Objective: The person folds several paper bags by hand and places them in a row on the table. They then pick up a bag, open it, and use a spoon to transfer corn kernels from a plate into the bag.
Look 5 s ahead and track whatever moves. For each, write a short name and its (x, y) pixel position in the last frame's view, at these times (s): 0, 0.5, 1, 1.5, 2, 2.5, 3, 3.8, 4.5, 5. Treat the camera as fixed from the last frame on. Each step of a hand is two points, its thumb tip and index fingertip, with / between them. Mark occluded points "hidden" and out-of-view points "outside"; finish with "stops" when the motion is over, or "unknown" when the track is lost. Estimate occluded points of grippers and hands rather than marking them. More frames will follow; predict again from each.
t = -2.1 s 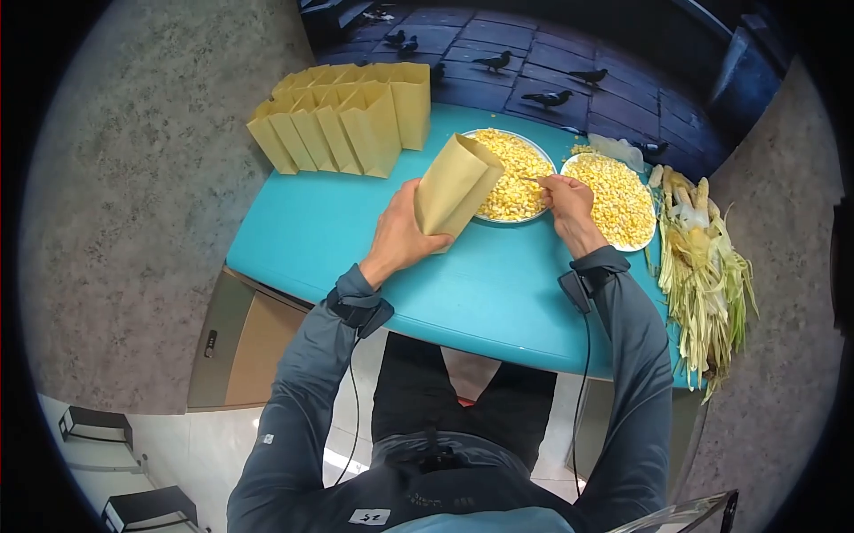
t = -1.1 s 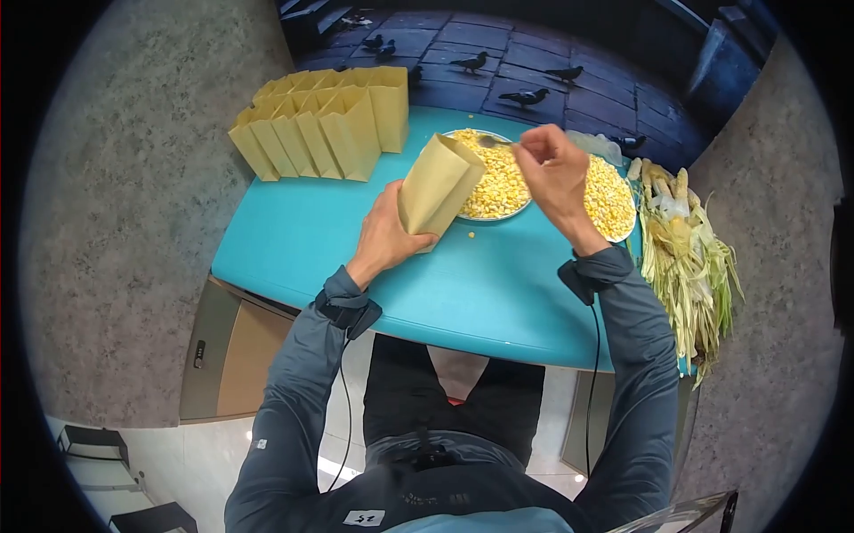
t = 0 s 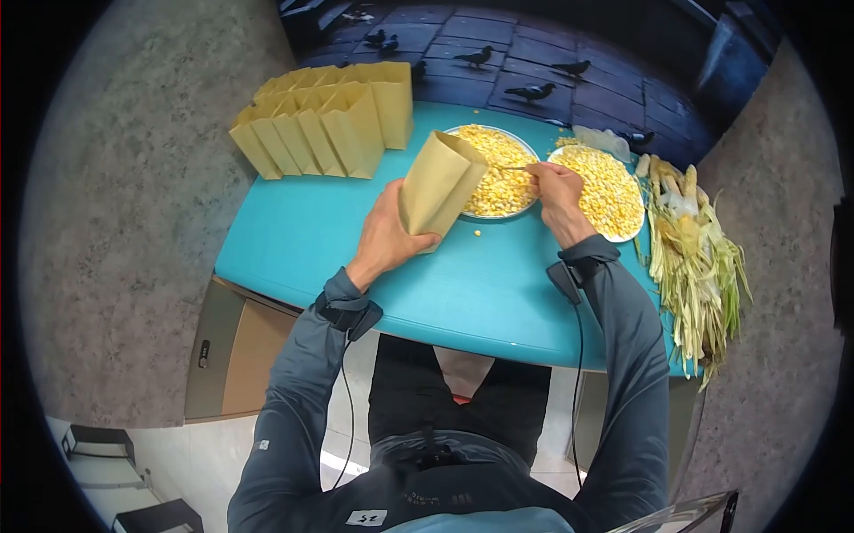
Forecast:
metal spoon: (510, 168) (518, 137) (524, 155) (518, 174) (520, 169) (509, 141) (529, 173) (515, 172) (503, 144) (524, 173)
right hand: (526, 166)/(533, 166) (537, 136)/(544, 136) (536, 152)/(543, 149) (526, 175)/(536, 174) (531, 166)/(537, 169) (526, 141)/(535, 139) (542, 167)/(549, 164) (528, 171)/(532, 173) (525, 144)/(532, 142) (537, 172)/(544, 170)

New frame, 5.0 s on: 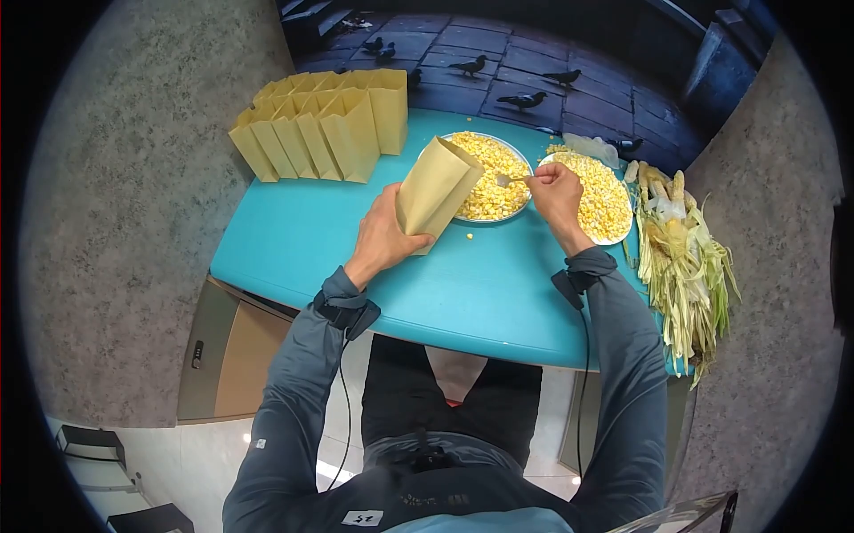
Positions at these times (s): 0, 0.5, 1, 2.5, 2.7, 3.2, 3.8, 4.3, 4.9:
metal spoon: (515, 179) (505, 181) (515, 161) (507, 168) (512, 151) (516, 168) (505, 176) (512, 149) (516, 175)
right hand: (528, 177)/(535, 175) (514, 178)/(520, 179) (530, 160)/(538, 161) (523, 168)/(530, 170) (529, 151)/(537, 151) (526, 165)/(531, 162) (517, 176)/(523, 176) (529, 149)/(535, 151) (528, 170)/(533, 166)

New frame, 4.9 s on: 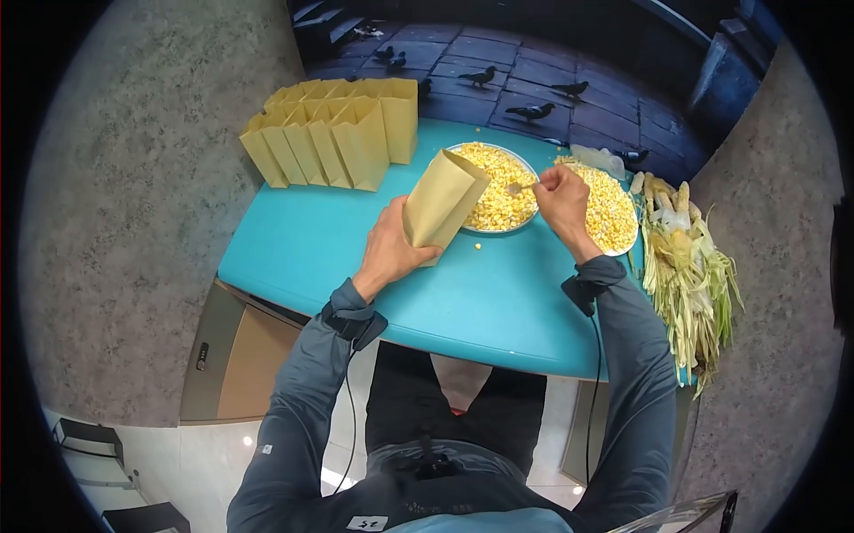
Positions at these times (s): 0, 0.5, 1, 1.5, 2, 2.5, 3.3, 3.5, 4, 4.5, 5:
brown paper bag: (444, 203) (442, 203) (446, 202) (446, 203) (443, 213) (438, 210) (412, 237) (400, 224) (301, 219) (239, 193) (232, 193)
metal spoon: (524, 187) (511, 187) (521, 162) (506, 158) (517, 196) hidden hidden hidden hidden hidden (516, 200)
left hand: (437, 250)/(411, 198) (436, 250)/(410, 199) (437, 248)/(412, 198) (437, 249)/(412, 201) (433, 247)/(406, 209) (431, 241)/(397, 202) (416, 285)/(381, 247) (403, 293)/(378, 268) (323, 294)/(300, 285) (330, 348)/(320, 346) (338, 348)/(329, 345)
right hand: (536, 181)/(541, 178) (522, 184)/(527, 187) (537, 161)/(543, 162) (523, 165)/(528, 164) (527, 199)/(532, 202) (501, 195)/(509, 169) (426, 247)/(432, 225) (412, 241)/(421, 225) (288, 199)/(293, 185) (227, 182)/(228, 179) (225, 189)/(224, 187)

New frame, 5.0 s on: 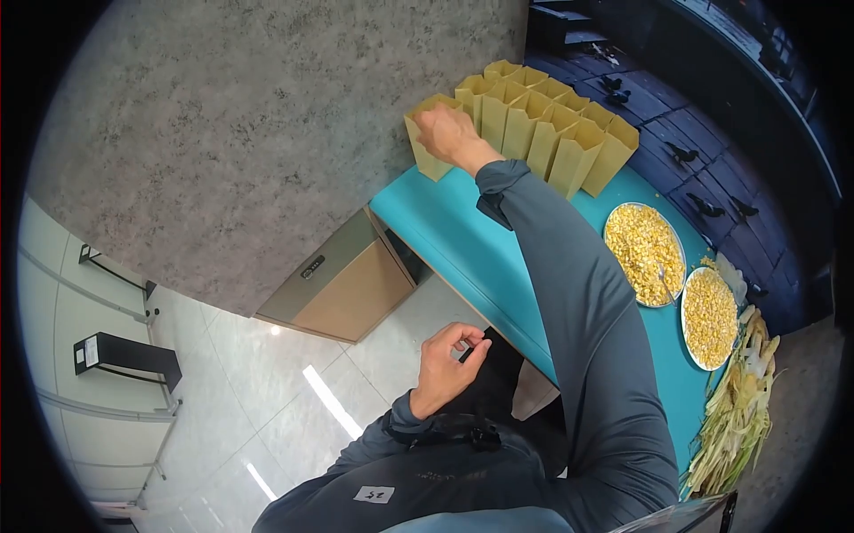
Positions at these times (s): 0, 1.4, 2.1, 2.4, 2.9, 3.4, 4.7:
brown paper bag: (575, 159) (576, 262) (571, 260) (570, 263) (572, 260) (585, 257) (606, 254)
metal spoon: (664, 284) (664, 284) (668, 288) (674, 276) (698, 288) (682, 282) (673, 257)
left hand: (486, 342)/(480, 336) (563, 307)/(579, 227) (575, 299)/(578, 246) (574, 303)/(573, 244) (576, 305)/(578, 244) (580, 295)/(588, 234) (603, 290)/(603, 233)
right hand: (427, 134)/(426, 131) (623, 295)/(627, 284) (672, 302)/(677, 303) (680, 284)/(684, 280) (706, 295)/(708, 292) (693, 288)/(691, 288) (688, 276)/(688, 270)

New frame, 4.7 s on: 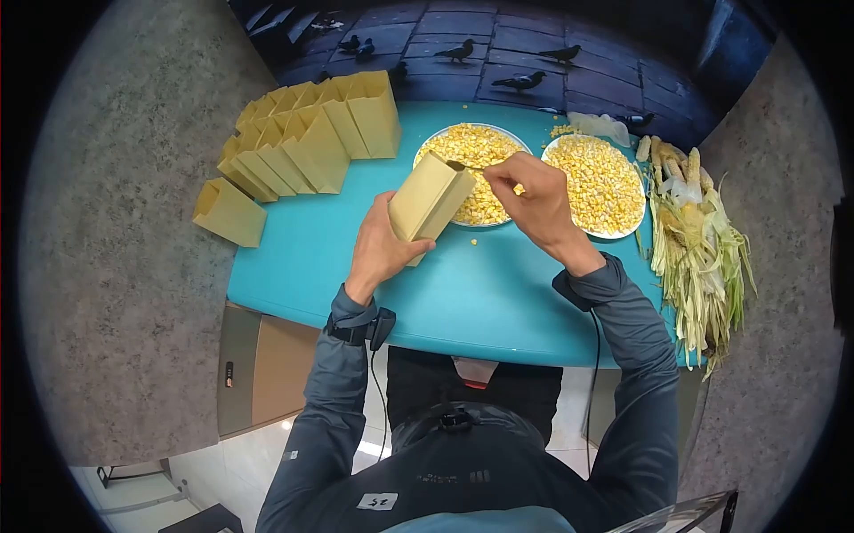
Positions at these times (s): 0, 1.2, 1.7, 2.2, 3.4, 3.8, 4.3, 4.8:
metal spoon: (471, 168) (515, 161) (505, 153) (507, 182) (471, 155) (508, 184) (507, 173) (474, 163)
right hand: (499, 176)/(495, 170) (537, 161)/(539, 161) (528, 163)/(528, 162) (523, 183)/(524, 183) (498, 163)/(498, 161) (523, 184)/(524, 185) (528, 172)/(528, 172) (503, 164)/(501, 160)

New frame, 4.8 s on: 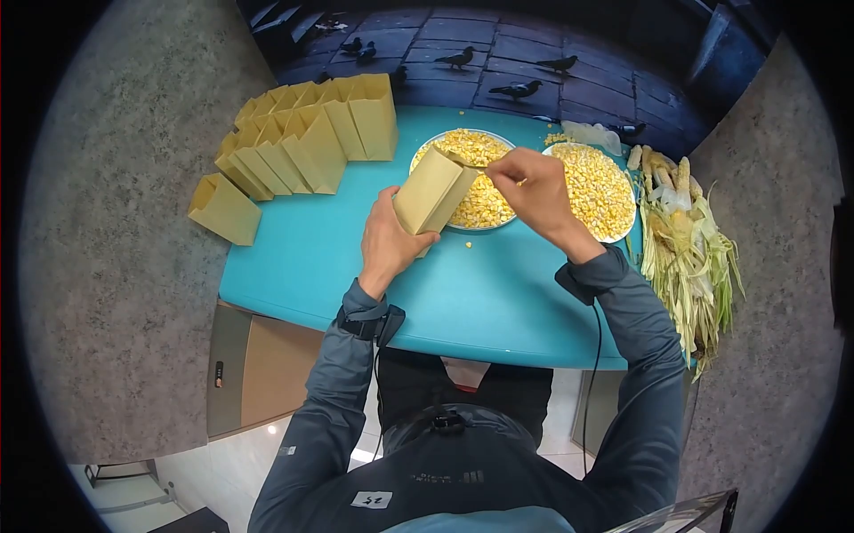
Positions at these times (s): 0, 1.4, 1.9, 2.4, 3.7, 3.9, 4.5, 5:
metal spoon: (474, 167) (474, 164) (507, 186) (505, 181) (498, 179) (495, 180) (502, 154) (480, 151)
right hand: (502, 169)/(500, 164) (501, 171)/(501, 168) (522, 189)/(522, 191) (523, 182)/(523, 182) (509, 176)/(512, 178) (506, 178)/(509, 180) (521, 153)/(524, 153) (503, 159)/(505, 156)

